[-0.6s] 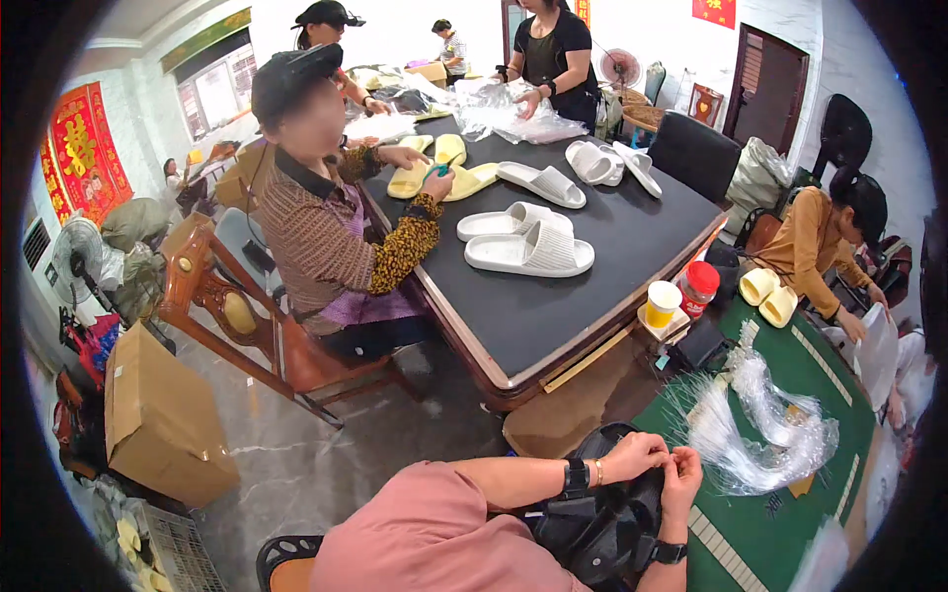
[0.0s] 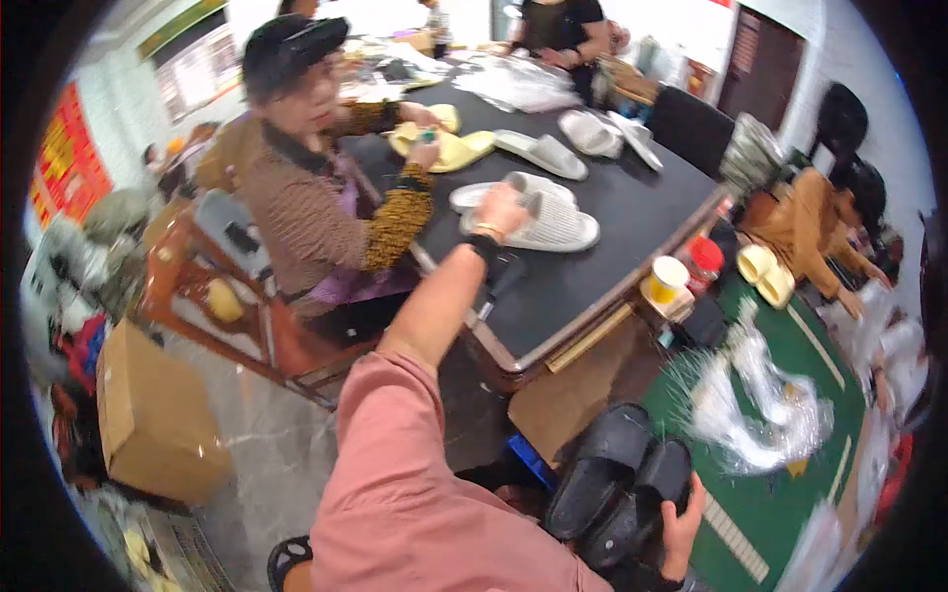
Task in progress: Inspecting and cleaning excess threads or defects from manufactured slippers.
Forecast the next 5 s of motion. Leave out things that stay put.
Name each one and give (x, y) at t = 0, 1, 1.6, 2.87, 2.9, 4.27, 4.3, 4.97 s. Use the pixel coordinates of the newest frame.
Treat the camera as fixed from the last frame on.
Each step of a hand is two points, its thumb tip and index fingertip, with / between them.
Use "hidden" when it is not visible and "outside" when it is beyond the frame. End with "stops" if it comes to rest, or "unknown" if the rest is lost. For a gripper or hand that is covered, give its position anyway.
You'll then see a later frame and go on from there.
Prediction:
white ribbed slipper: (507, 197) (586, 295) (607, 435) (619, 448) (619, 448) (606, 453) stops
white ribbed slipper: (539, 228) (604, 345) (631, 473) (660, 473) (660, 473) (648, 481) stops
black slipper: (597, 469) (811, 491) stops
black slipper: (640, 502) (812, 536) stops
thin clear plastic tie: hidden hidden hidden (665, 535) (664, 537) (619, 476) (619, 475) (654, 465)
left hand: (522, 215)/(513, 202) (594, 307)/(558, 300) (618, 461)/(601, 452) (654, 537)/(664, 533) (654, 539)/(664, 535) (602, 457)/(587, 450) (603, 457)/(589, 448) (599, 472)/(618, 453)
right hand: (663, 508)/(694, 479) (752, 525)/(762, 518) (721, 492)/(742, 482) (680, 508)/(682, 491) (677, 504)/(679, 487) (623, 513)/(626, 508) (628, 509)/(631, 503) (663, 500)/(669, 487)

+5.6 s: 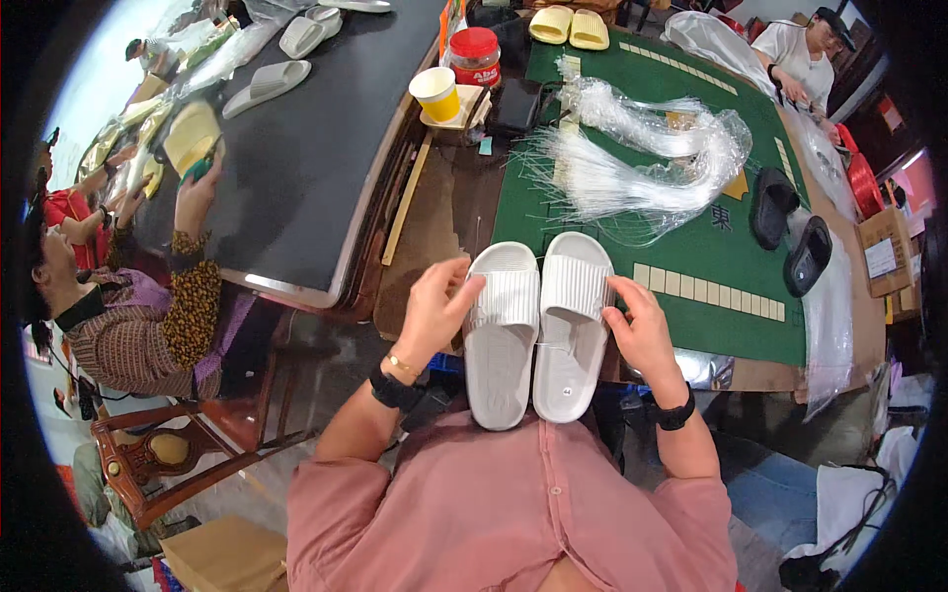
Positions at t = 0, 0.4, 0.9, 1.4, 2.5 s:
thin clear plastic tie: (477, 249) (486, 228) (531, 227) (583, 258) (563, 237)
left hand: (480, 286)/(467, 264) (490, 243)/(474, 225) (519, 237)/(521, 230) (579, 251)/(560, 244) (554, 231)/(552, 234)
right hand: (611, 308)/(614, 282) (559, 362)/(561, 336) (554, 345)/(554, 310) (554, 340)/(552, 308) (563, 249)/(555, 242)

